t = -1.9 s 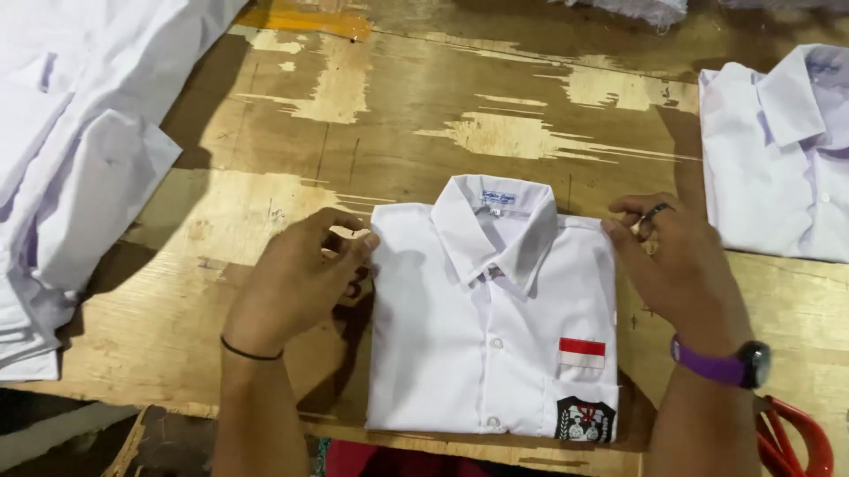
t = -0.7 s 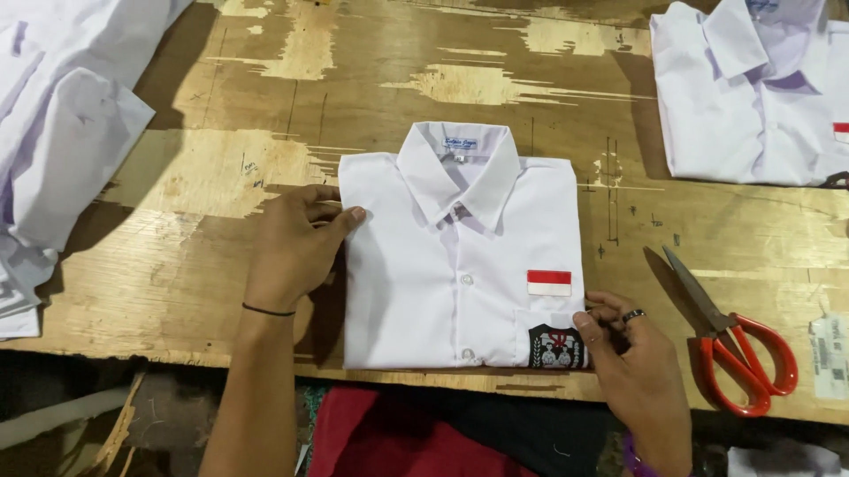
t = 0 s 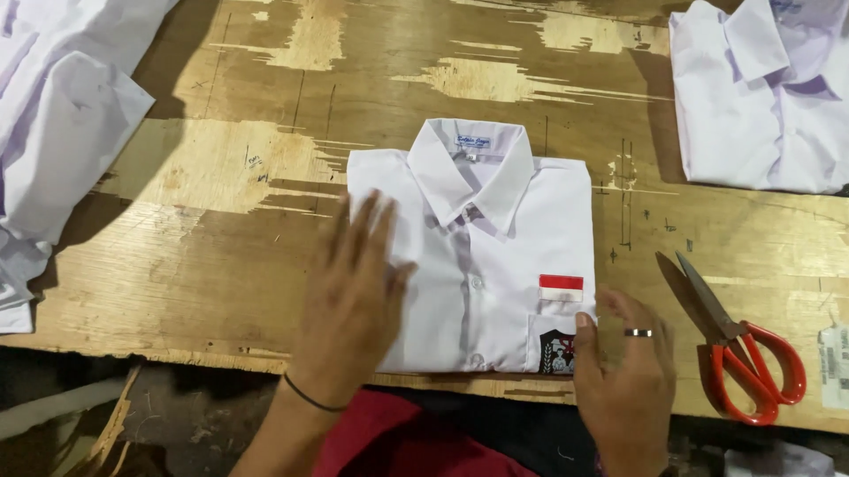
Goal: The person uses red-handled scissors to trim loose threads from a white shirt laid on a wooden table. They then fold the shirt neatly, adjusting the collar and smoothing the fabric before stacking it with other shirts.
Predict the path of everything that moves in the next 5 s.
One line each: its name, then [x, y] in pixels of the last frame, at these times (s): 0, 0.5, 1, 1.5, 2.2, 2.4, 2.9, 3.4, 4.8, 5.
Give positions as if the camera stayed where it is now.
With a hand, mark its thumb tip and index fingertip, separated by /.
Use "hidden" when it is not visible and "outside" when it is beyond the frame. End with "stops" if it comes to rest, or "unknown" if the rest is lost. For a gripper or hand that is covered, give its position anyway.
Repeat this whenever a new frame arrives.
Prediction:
folded white shirt with flag patch: [471, 256] [470, 252] [468, 253] [464, 253] [475, 249] [478, 249] [481, 248] [494, 247] stops
red-handled scissors: [735, 337] [735, 337] [732, 334] [728, 343] [687, 374] [683, 367] [674, 356] [681, 352] [666, 339] [664, 339]
left hand: [415, 263]/[391, 206] [461, 314]/[434, 239] [534, 324]/[545, 299] [571, 315]/[591, 317] [579, 313]/[595, 309] [567, 305]/[592, 310] [548, 315]/[596, 309] [575, 310]/[597, 311] [566, 314]/[590, 313] [566, 313]/[589, 314]
right hand: [580, 323]/[604, 295] [477, 329]/[489, 276] [719, 369]/[728, 355] [722, 372]/[751, 342] [698, 425]/[693, 349] [693, 416]/[685, 344] [683, 403]/[667, 331] [680, 394]/[672, 332] [664, 381]/[652, 317] [663, 383]/[647, 317]

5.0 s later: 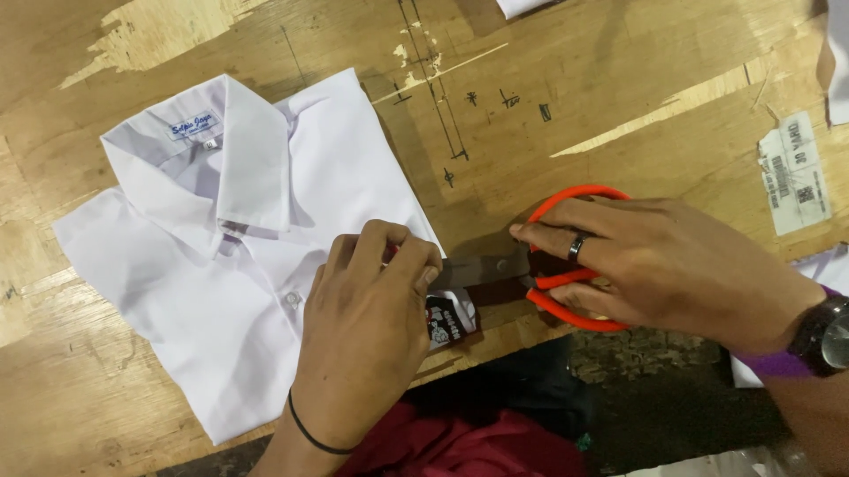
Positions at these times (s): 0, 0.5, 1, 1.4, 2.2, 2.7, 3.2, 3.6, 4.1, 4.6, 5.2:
red-handled scissors: [525, 265] [524, 264] [519, 265] [539, 261] [632, 267] [592, 286] [584, 287] [579, 288] [648, 253] [668, 221] [656, 234]
left hand: [406, 281]/[429, 273] [410, 277]/[432, 274] [421, 272]/[431, 271] [389, 249]/[401, 258] [426, 267]/[429, 271] [421, 269]/[426, 272] [415, 270]/[425, 274] [409, 280]/[425, 280] [494, 455]/[483, 440] [493, 353]/[507, 329] outside
right hand: [561, 298]/[517, 230] [555, 300]/[513, 225] [548, 299]/[511, 229] [571, 289]/[533, 227] [655, 296]/[637, 221] [616, 329]/[593, 244] [610, 329]/[587, 247] [612, 326]/[583, 250] [664, 280]/[666, 220] [689, 247]/[696, 194] [491, 334]/[496, 305]

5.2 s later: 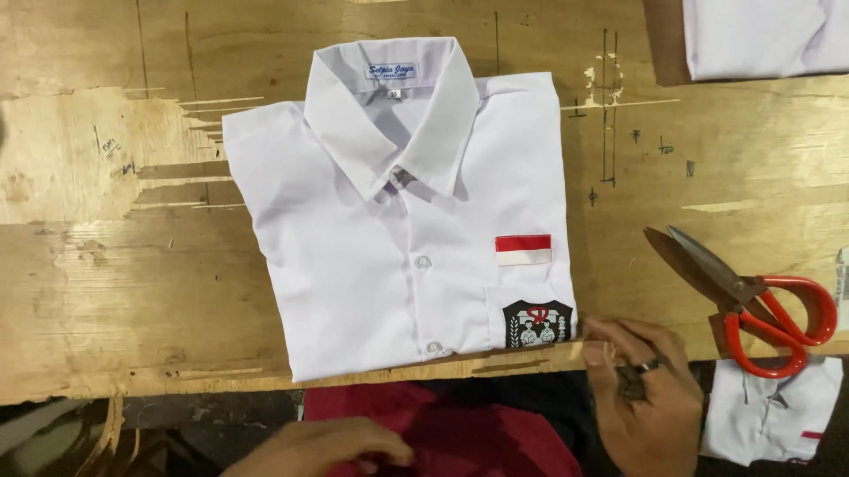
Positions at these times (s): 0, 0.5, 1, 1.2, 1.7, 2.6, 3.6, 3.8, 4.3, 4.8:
folded white shirt with flag patch: [411, 220] [405, 220] [419, 223] [417, 217] [421, 212] [410, 212] [398, 191] [393, 182] stops
left hand: outside/[408, 461] [311, 363]/[286, 321] [260, 150]/[247, 188] [247, 129]/[254, 164] [276, 130]/[271, 146] [386, 203]/[310, 109] [398, 177]/[377, 141] [403, 153]/[390, 146] [387, 149]/[376, 171] [394, 158]/[391, 113]
right hand: [592, 347]/[593, 322] [555, 318]/[573, 327] [556, 129]/[562, 142] [546, 107]/[565, 128] [571, 98]/[555, 115] [448, 174]/[448, 97] [424, 137]/[439, 139] [427, 131]/[436, 133] [416, 126]/[419, 117] [418, 160]/[425, 125]

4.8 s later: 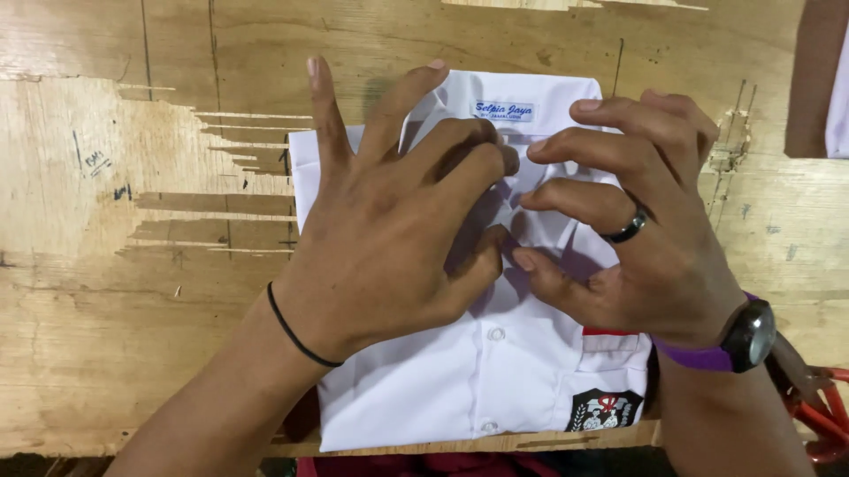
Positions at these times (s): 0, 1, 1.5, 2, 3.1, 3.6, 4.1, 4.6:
folded white shirt with flag patch: [491, 273] [480, 273] [480, 275] [482, 278] [484, 287] stops
left hand: [487, 235]/[491, 179] [475, 228]/[475, 238] [479, 273]/[485, 246] [495, 267]/[502, 240] [474, 248]/[475, 259] [490, 255]/[483, 263] [459, 253]/[490, 257] [461, 246]/[493, 241]
right hand: [515, 241]/[532, 198] [498, 254]/[524, 230] [519, 273]/[530, 250] [535, 242]/[536, 242] [536, 205]/[558, 233] [504, 287]/[534, 280] [493, 269]/[514, 257] [478, 270]/[526, 288]

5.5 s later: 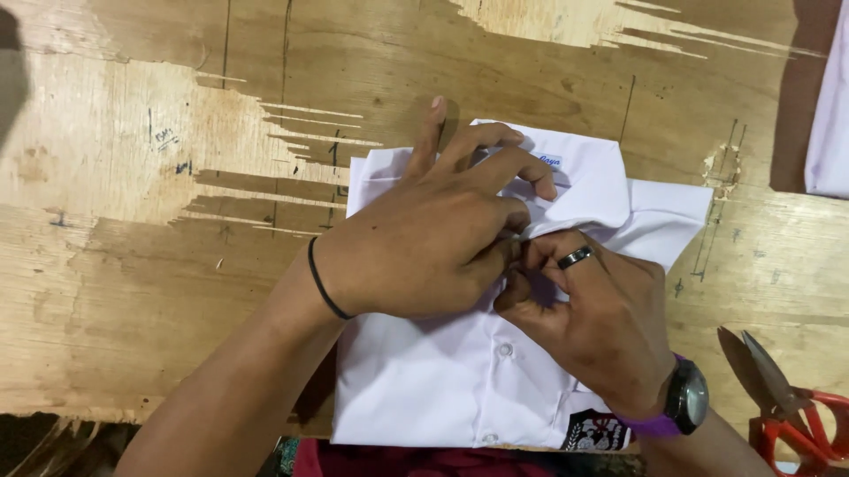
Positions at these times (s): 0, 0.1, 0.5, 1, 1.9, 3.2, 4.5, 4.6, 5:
left hand: [492, 238]/[505, 250] [510, 248]/[523, 232] [503, 256]/[521, 205] [522, 223]/[519, 215] [494, 148]/[502, 99] [497, 133]/[489, 107] [505, 152]/[500, 116] [498, 145]/[498, 130] [486, 117]/[457, 145]
right hand: [502, 276]/[536, 260] [498, 270]/[537, 265] [530, 267]/[543, 267] [579, 246]/[573, 217] [535, 240]/[550, 242] [593, 183]/[596, 149] [624, 168]/[635, 126] [625, 167]/[637, 128] [632, 159]/[644, 118]

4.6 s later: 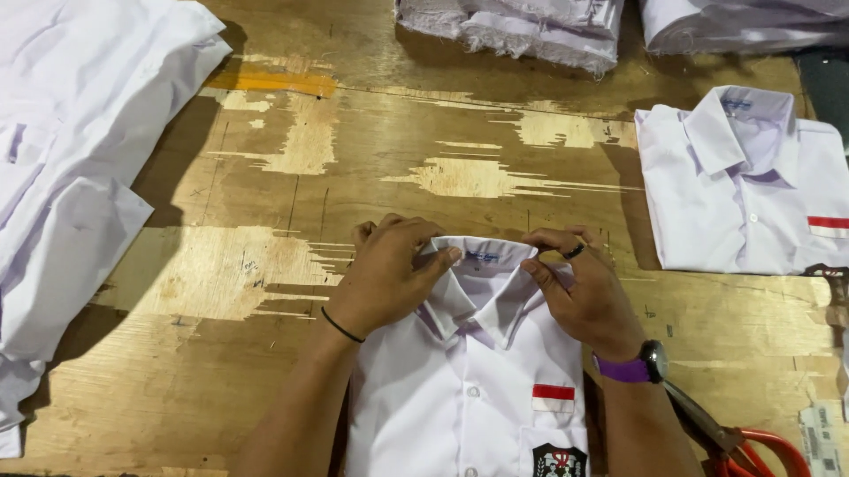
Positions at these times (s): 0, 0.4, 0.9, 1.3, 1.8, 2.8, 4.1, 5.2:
folded white shirt with flag patch: [470, 366] [470, 364] [469, 364] [470, 365] [469, 364] [470, 365] [487, 303] [481, 311]
left hand: [447, 256]/[448, 248] [436, 241]/[425, 259] [382, 274]/[381, 268] [370, 265]/[369, 270] [366, 245]/[365, 248] [368, 287]/[357, 267] [371, 377]/[372, 378] [469, 369]/[466, 307]
right hand: [530, 263]/[529, 240] [530, 258]/[532, 234] [550, 275]/[549, 264] [547, 267]/[553, 273] [547, 266]/[549, 265] [537, 285]/[556, 278] [599, 368]/[588, 346] [482, 355]/[490, 287]

